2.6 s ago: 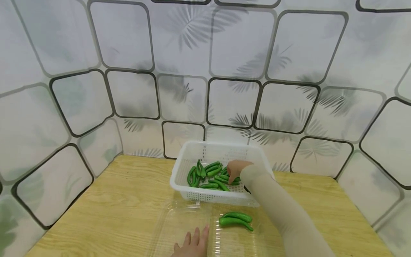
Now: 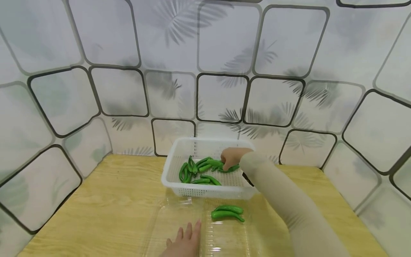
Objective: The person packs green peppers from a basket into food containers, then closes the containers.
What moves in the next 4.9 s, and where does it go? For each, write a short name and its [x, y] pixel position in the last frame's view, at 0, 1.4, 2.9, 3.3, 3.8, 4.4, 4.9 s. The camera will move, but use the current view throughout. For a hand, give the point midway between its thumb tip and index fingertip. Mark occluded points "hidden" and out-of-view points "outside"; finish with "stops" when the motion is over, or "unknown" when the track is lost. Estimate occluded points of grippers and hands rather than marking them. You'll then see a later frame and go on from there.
pair of green peppers: [222, 167] [222, 172] [226, 177] [227, 179] [225, 183] [226, 186] [224, 194]
right hand: [226, 164] [234, 176] [237, 183] [238, 185] [238, 187] [238, 190] [234, 199]

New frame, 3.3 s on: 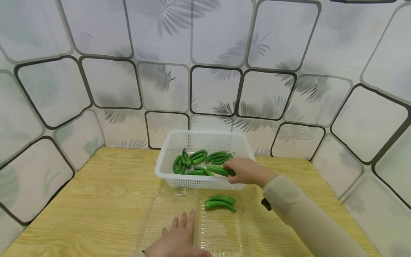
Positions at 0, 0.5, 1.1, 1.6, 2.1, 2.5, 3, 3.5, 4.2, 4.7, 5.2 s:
pair of green peppers: [220, 171] [218, 174] [219, 177] [217, 184] [216, 199] [214, 207] [213, 210] stops
right hand: [231, 176] [231, 178] [231, 181] [227, 189] [224, 203] [223, 211] [222, 215] [221, 216] [223, 216] [222, 215] [221, 209]

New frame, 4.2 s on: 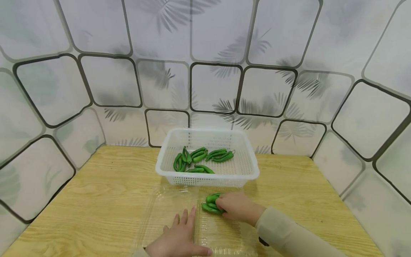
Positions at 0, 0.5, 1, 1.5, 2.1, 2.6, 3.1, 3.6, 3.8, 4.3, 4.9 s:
right hand: [223, 213] [223, 212] [222, 207] [224, 187] [222, 160] [221, 145] [218, 137] [218, 136] [218, 139] [222, 153] [224, 157]

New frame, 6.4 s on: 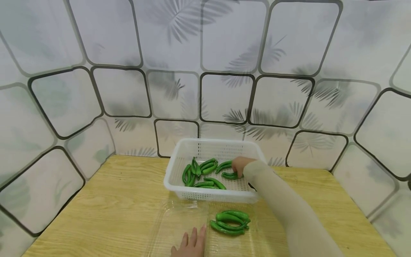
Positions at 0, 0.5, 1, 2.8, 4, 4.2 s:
pair of dark green peppers: [231, 176] [227, 174] [228, 166] [229, 174] [230, 185] [230, 187]
right hand: [238, 173] [233, 172] [231, 167] [233, 177] [238, 187] [238, 189]

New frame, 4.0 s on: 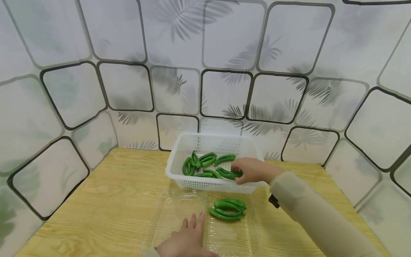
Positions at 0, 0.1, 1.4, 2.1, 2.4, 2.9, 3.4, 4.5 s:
pair of dark green peppers: [228, 174] [228, 175] [228, 185] [227, 194] [226, 198] [224, 218] [224, 223] [224, 223]
right hand: [235, 177] [235, 179] [237, 190] [236, 198] [234, 203] [231, 221] [230, 227] [229, 223]

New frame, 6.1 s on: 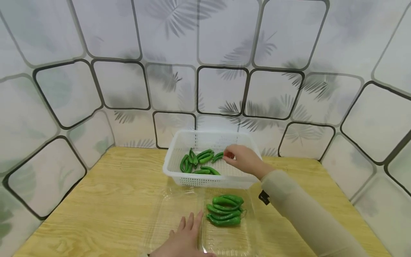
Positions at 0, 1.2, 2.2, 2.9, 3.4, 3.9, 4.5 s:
slender green pepper: [218, 158] [218, 158] [219, 156] [224, 160] [224, 155] [225, 148] [226, 150]
right hand: [223, 159] [222, 138] [224, 159] [230, 164] [230, 156] [231, 149] [232, 151]

